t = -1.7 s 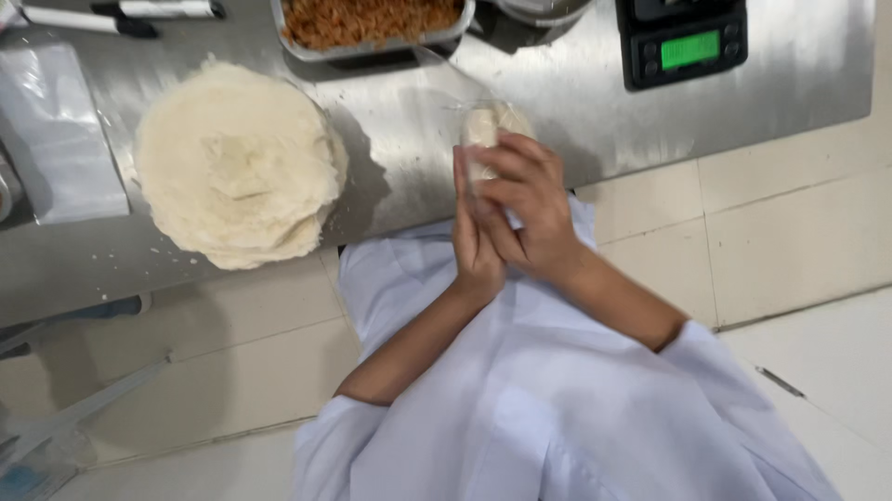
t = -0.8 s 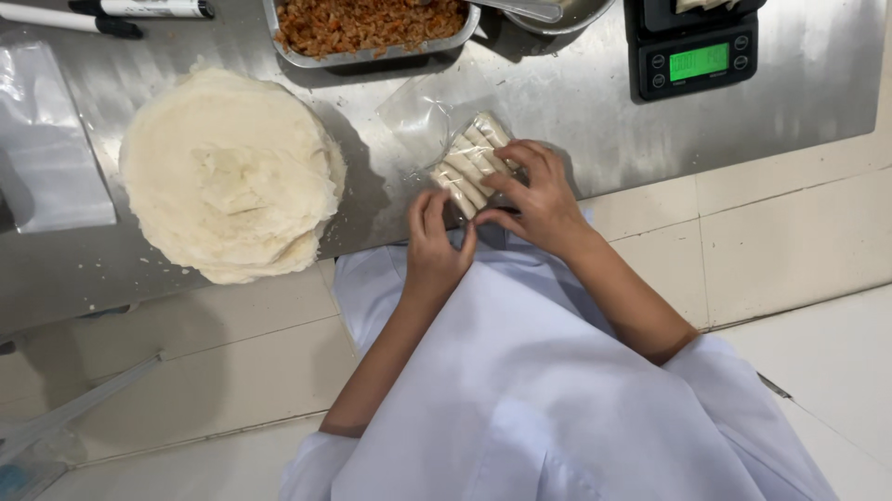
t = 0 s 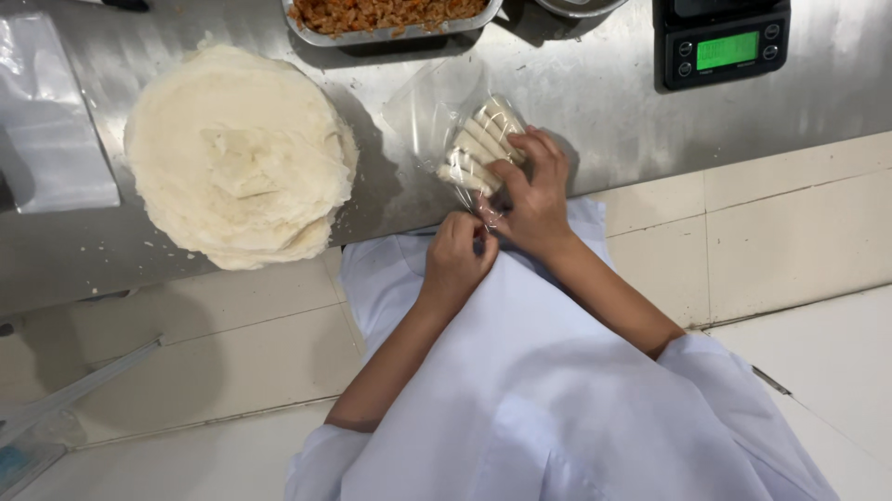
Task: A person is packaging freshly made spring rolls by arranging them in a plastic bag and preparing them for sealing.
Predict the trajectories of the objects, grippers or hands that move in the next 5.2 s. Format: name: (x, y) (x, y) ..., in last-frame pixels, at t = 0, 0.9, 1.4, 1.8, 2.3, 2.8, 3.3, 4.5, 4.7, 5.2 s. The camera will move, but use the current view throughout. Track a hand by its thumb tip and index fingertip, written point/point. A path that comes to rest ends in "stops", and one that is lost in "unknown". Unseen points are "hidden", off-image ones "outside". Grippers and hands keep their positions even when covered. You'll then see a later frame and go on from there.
clear plastic bag of spring rolls: (477, 147) (476, 156) (474, 165) (475, 160) (469, 155) (471, 161) (474, 161) (454, 166) (454, 165) (474, 164)
left hand: (482, 228)/(480, 231) (469, 219)/(477, 206) (481, 200)/(463, 156) (505, 196)/(490, 175) (511, 222)/(491, 173) (450, 115)/(412, 88) (454, 121)/(440, 118) (462, 242)/(455, 245) (488, 240)/(428, 197) (441, 161)/(437, 158)
right hand: (471, 189)/(490, 165) (491, 184)/(502, 153) (521, 181)/(525, 168) (534, 203)/(526, 202) (526, 201)/(523, 158) (536, 201)/(517, 183) (531, 186)/(528, 193) (449, 208)/(468, 190) (458, 210)/(464, 195) (492, 205)/(488, 189)

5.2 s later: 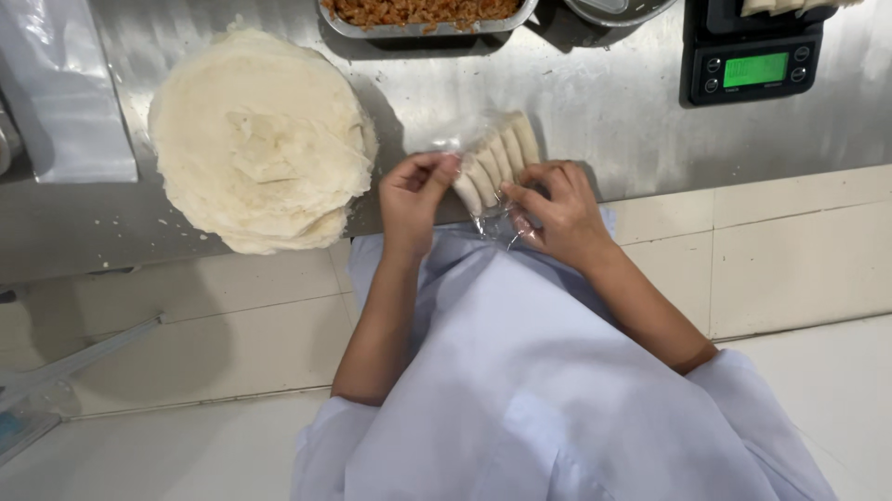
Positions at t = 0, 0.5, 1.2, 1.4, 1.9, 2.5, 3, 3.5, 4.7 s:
clear plastic bag of spring rolls: (491, 163) (470, 161) (451, 159) (468, 195) (472, 179) (470, 169) (461, 167) (476, 163) (477, 161)
left hand: (458, 158)/(454, 154) (488, 245)/(465, 225) (483, 245)/(476, 260) (469, 248)/(457, 251) (440, 193)/(425, 164) (427, 171)/(392, 150) (464, 244)/(455, 248) (515, 197)/(493, 202) (528, 238)/(503, 199)
right hand: (506, 205)/(503, 188) (457, 209)/(475, 174) (423, 190)/(449, 176) (456, 240)/(460, 198) (458, 216)/(475, 186) (496, 205)/(489, 185) (460, 204)/(473, 185) (524, 219)/(514, 209) (542, 206)/(537, 200)

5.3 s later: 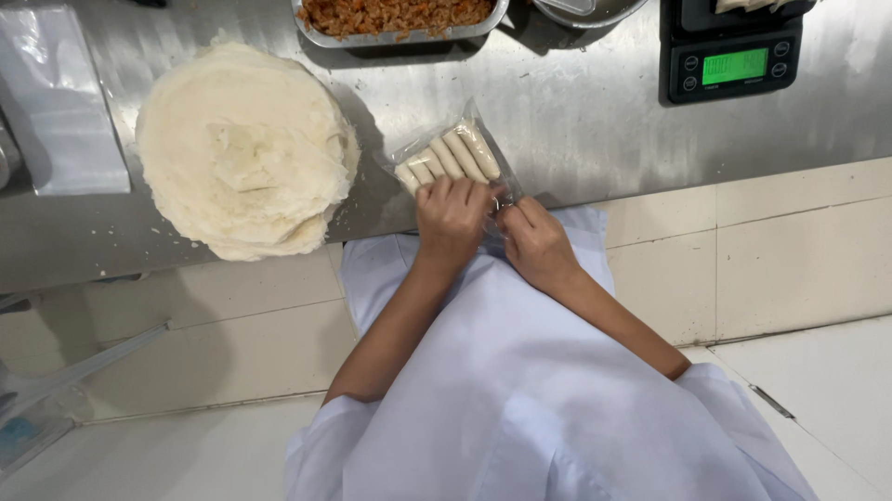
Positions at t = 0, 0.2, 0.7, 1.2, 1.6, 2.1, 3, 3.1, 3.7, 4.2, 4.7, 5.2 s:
clear plastic bag of spring rolls: (449, 166) (446, 162) (436, 169) (441, 166) (439, 156) (442, 144) (454, 136) stops
spring roll: hidden hidden hidden hidden hidden hidden (692, 66) (647, 133) (579, 181) stops
spring roll: hidden hidden hidden hidden hidden hidden outside outside outside (598, 152) (598, 159) (590, 163)
spring roll: hidden hidden hidden hidden hidden hidden outside outside outside outside outside (686, 56)
left hand: (498, 186)/(482, 198) (488, 181)/(478, 193) (453, 235)/(452, 256) (462, 214)/(436, 197) (466, 173)/(454, 184) (429, 207)/(423, 216) (629, 107)/(659, 83) (624, 113)/(667, 78) (561, 182)/(570, 156) (562, 177)/(558, 169) (568, 178)/(578, 143) (567, 186)/(573, 149)
right hand: (504, 218)/(505, 226) (510, 216)/(508, 223) (442, 203)/(455, 178) (492, 195)/(488, 196) (491, 198)/(483, 201) (485, 162)/(486, 167) (717, 84)/(695, 63) (657, 134)/(633, 120) outside (595, 169)/(594, 147) (612, 152)/(614, 144) (671, 98)/(662, 66)

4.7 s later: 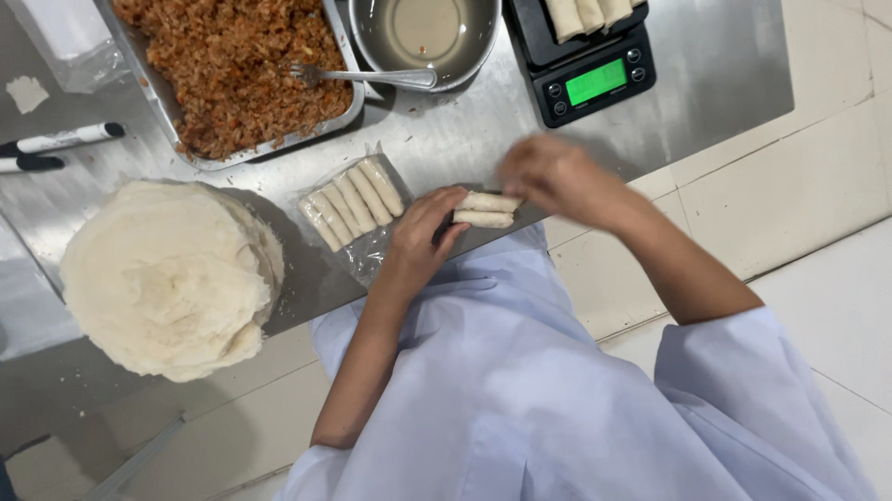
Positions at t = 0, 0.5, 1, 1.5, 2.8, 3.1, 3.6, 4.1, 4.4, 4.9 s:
spring roll: (564, 19) (512, 113) (483, 186) (487, 189) (487, 189) (487, 189) (487, 189) (487, 189) (487, 190) (477, 190)
spring roll: (590, 14) (590, 14) (590, 14) (591, 5) (489, 176) (489, 176) (489, 176) (489, 176) (488, 176) (476, 179)
spring roll: (615, 10) (615, 10) (615, 10) hidden (479, 157) (492, 158) (492, 158) (492, 158) (480, 161) (485, 166)
spring roll: hidden hidden hidden hidden outside outside (484, 124) (474, 140) (472, 147) (482, 161)
left hand: (470, 222)/(467, 191) (472, 229)/(466, 195) (475, 222)/(463, 169) (477, 231)/(468, 179) (479, 222)/(458, 162) (478, 223)/(459, 154) (479, 225)/(459, 151) (478, 225)/(459, 149) (478, 223)/(457, 144) (480, 226)/(483, 134)
right hand: (501, 190)/(503, 180) (539, 127)/(523, 100) (505, 188)/(489, 180) (608, 7)/outside (507, 165)/(492, 155) (561, 28)/(579, 20) (509, 135)/(499, 122) (498, 143)/(485, 131) (491, 161)/(483, 142) (463, 219)/(470, 156)

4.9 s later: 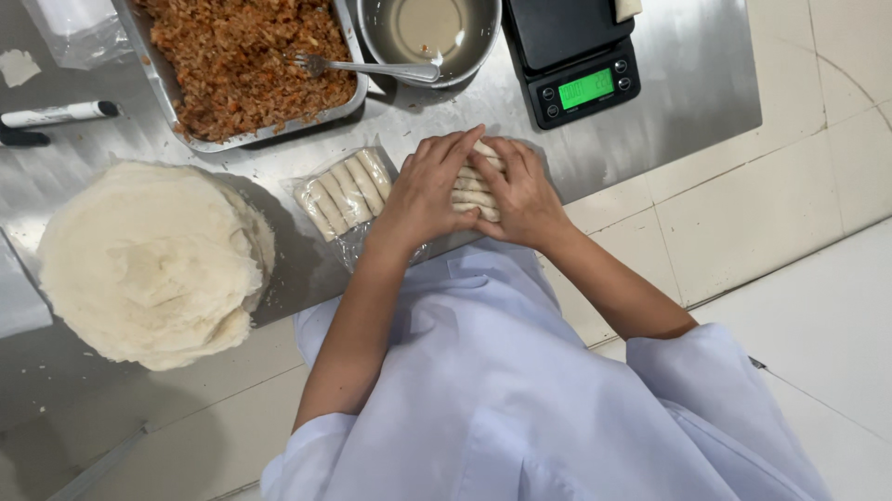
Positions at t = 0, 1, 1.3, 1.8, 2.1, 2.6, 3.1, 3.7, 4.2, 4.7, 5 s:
clear plastic bag of spring rolls: (347, 200) (356, 209) (376, 210) (373, 204) (373, 206) (381, 210) stops
spring roll: (477, 213) (479, 227) (460, 334) (441, 283) (473, 319) (460, 329) (448, 300) (440, 285) (432, 274) (396, 280) (420, 278)
spring roll: (475, 199) (481, 214) (456, 318) (441, 268) (469, 305) (457, 316) (445, 287) (441, 271) (433, 261) (403, 268) (420, 265)
spring roll: (474, 185) (481, 203) (452, 305) (439, 256) (464, 293) (452, 302) (443, 275) (442, 260) (435, 250) (409, 258) (421, 253)
spring roll: (474, 174) (482, 193) (445, 297) (436, 247) (457, 285) (445, 293) (441, 265) (442, 252) (437, 241) (414, 249) (419, 243)
spring roll: (482, 163) (482, 180) (438, 285) (435, 234) (452, 275) (439, 280) (440, 253) (444, 239) (440, 227) (418, 235) (424, 230)
spring roll: (485, 149) (472, 189) (421, 297) (425, 254) (435, 295) (428, 297) (432, 266) (436, 253) (432, 237) (414, 240) (418, 233)
left hand: (475, 221)/(483, 131) (385, 258)/(386, 251) (405, 268)/(397, 255) (410, 277)/(398, 269) (408, 266)/(412, 239) (408, 275)/(386, 259) (410, 295)/(407, 298) (417, 294)/(414, 300) (422, 288)/(420, 293) (393, 290)/(388, 294) (419, 296)/(416, 300)
right hand: (459, 213)/(469, 151) (458, 231)/(483, 165) (446, 353)/(435, 279) (427, 292)/(435, 233) (459, 335)/(452, 274) (446, 343)/(442, 277) (437, 306)/(438, 256) (427, 287)/(443, 243) (426, 274)/(441, 236) (424, 294)/(445, 249) (420, 281)/(427, 244)

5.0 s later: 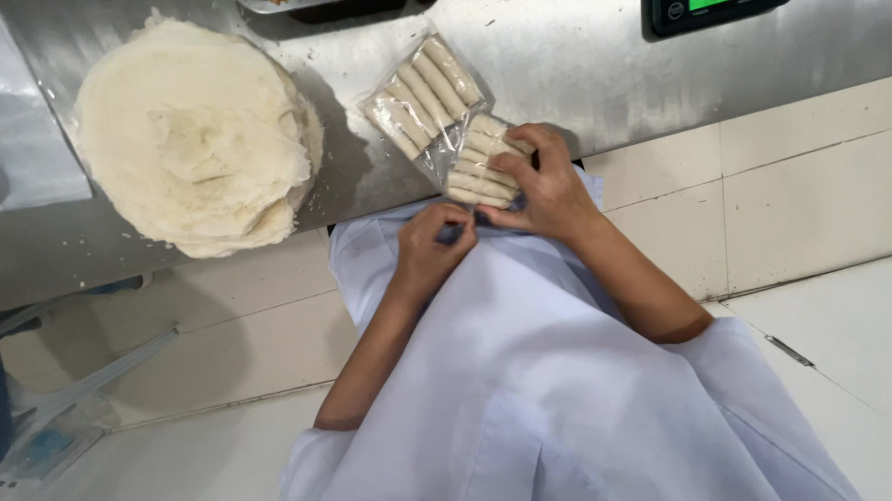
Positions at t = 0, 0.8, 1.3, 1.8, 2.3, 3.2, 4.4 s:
clear plastic bag of spring rolls: (446, 124) (440, 134) (445, 135) (449, 131) (451, 130) (448, 139) (464, 130)
spring roll: (477, 199) (431, 193) hidden hidden hidden (440, 195) hidden
spring roll: (479, 185) (446, 186) hidden hidden hidden (455, 187) hidden
spring roll: (482, 171) (460, 180) hidden hidden hidden (467, 180) hidden
spring roll: (482, 159) (473, 175) hidden hidden hidden (479, 174) hidden
spring roll: (489, 145) (485, 171) hidden hidden hidden (490, 164) hidden
spring roll: (498, 131) (496, 162) hidden hidden hidden (504, 153) hidden
left hand: (474, 219)/(470, 222) (451, 237)/(441, 230) (504, 199)/(457, 163) (515, 213)/(486, 174) (513, 194)/(489, 175) (458, 226)/(456, 225) (447, 218)/(453, 203)
right hand: (477, 203)/(492, 159) (462, 218)/(500, 177) (508, 149)/(506, 153) (526, 181)/(522, 178) (532, 184)/(529, 185) (471, 214)/(483, 181) (538, 176)/(536, 175)

